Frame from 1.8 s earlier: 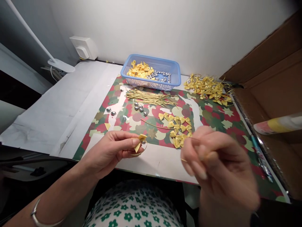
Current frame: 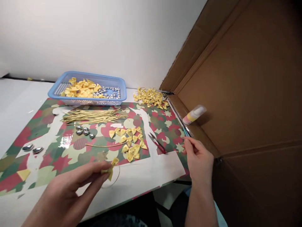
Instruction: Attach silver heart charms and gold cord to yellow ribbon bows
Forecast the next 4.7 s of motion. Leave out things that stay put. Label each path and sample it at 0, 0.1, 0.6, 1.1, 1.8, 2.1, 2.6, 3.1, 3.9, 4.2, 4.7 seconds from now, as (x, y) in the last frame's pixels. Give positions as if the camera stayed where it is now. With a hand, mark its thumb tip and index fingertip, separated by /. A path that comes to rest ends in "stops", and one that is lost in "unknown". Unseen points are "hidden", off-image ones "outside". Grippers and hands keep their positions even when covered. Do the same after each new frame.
yellow ribbon bow with silver heart charm and cord loop: (112, 168) (117, 164) (120, 165) (113, 165) (112, 168) (112, 170) (108, 164) (111, 162) (104, 168) (108, 170) (110, 175)
red-handled thread snips: (158, 144) (158, 144) (155, 155) (126, 166) (126, 167) (125, 166) (151, 145) (154, 149) (157, 150) stops
left hand: (109, 174)/(110, 165) (115, 169)/(115, 163) (120, 164)/(121, 161) (109, 169)/(110, 164) (109, 171)/(111, 166) (109, 172)/(110, 169) (102, 169)/(100, 161) (95, 167)/(104, 171) (101, 161)/(104, 175) (107, 159)/(104, 177) (109, 156)/(97, 181)
right hand: (184, 138)/(181, 140) (175, 137)/(175, 138) (156, 156)/(149, 153) (132, 168)/(127, 164) (129, 166)/(124, 165) (128, 166)/(123, 172) (149, 150)/(145, 148) (157, 149)/(154, 143) (114, 164)/(111, 177) (110, 171)/(115, 172) (118, 170)/(117, 169)

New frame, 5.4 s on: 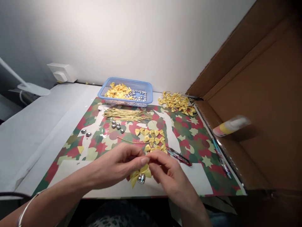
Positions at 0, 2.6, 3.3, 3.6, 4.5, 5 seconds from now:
left hand: (151, 158)/(137, 173) (150, 187)/(148, 195) unknown
right hand: (147, 163)/(140, 166) (166, 157)/(159, 157) (138, 146)/(139, 143) (132, 147)/(135, 139) (160, 145)/(157, 146) (165, 156)/(160, 155)

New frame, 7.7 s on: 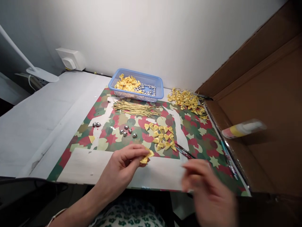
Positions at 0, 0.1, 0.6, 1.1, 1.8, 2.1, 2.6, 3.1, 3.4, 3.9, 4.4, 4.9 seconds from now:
yellow ribbon bow: (147, 158) (146, 154) (144, 157) (143, 164) (141, 164) (142, 161) (145, 161) (146, 164) (146, 164) (146, 165) stops
left hand: (145, 154)/(153, 155) (143, 154)/(151, 152) (140, 156)/(144, 153) (143, 154)/(142, 150) (141, 158)/(142, 157) (142, 156)/(143, 157) (144, 158)/(145, 158) (146, 160)/(148, 156) (146, 160)/(147, 159) (146, 161)/(148, 156) (147, 162)/(151, 157) (147, 162)/(149, 155)
right hand: (179, 172)/(173, 170) (161, 171)/(156, 170) (146, 159)/(146, 173) (153, 160)/(148, 169) (146, 160)/(148, 171) (157, 156)/(151, 152) (152, 160)/(148, 164) (150, 162)/(147, 167) (152, 161)/(147, 166) (150, 162)/(145, 165) (148, 163)/(145, 169) (150, 164)/(144, 169)

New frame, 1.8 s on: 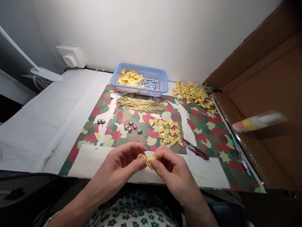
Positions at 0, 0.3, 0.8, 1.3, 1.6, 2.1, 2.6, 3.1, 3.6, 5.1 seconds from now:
yellow ribbon bow: (147, 160) (147, 157) (150, 157) (152, 160) (152, 160) (151, 161) stops
left hand: (147, 154)/(147, 153) (147, 152)/(149, 153) (150, 154)/(151, 154) (152, 156)/(154, 152) (151, 156)/(153, 155) (151, 157)/(153, 152) (153, 158)/(157, 153) (153, 158)/(154, 151) (152, 160)/(156, 153) (151, 159)/(151, 161)
right hand: (152, 156)/(154, 167) (163, 152)/(156, 148) (158, 156)/(154, 160) (156, 158)/(153, 163) (158, 157)/(153, 162) (156, 158)/(151, 161) (154, 159)/(151, 165) (156, 159)/(150, 165) (155, 161)/(151, 167) (163, 160)/(159, 149)

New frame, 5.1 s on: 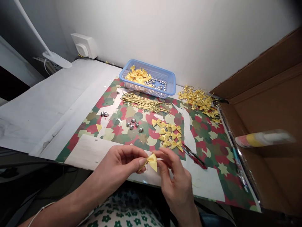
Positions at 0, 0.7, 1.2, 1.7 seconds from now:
yellow ribbon bow: (151, 162) (146, 152) (140, 145) (139, 145)
left hand: (152, 158)/(151, 160) (146, 153)/(144, 154) (137, 143)/(137, 143) (135, 143)/(137, 144)
right hand: (162, 161)/(160, 150) (178, 181)/(167, 186) unknown

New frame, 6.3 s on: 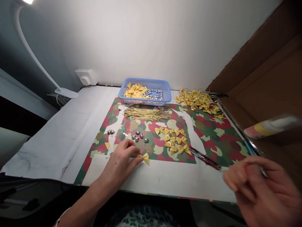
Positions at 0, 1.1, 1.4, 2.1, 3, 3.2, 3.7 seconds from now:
yellow ribbon bow: (144, 158) (160, 177) (161, 177) (163, 182) (162, 183) (163, 183) (160, 177)
left hand: (140, 155)/(141, 155) (158, 174)/(161, 174) (160, 174)/(163, 174) (162, 177)/(164, 178) (162, 179)/(165, 180) (162, 179)/(166, 180) (159, 173)/(161, 173)

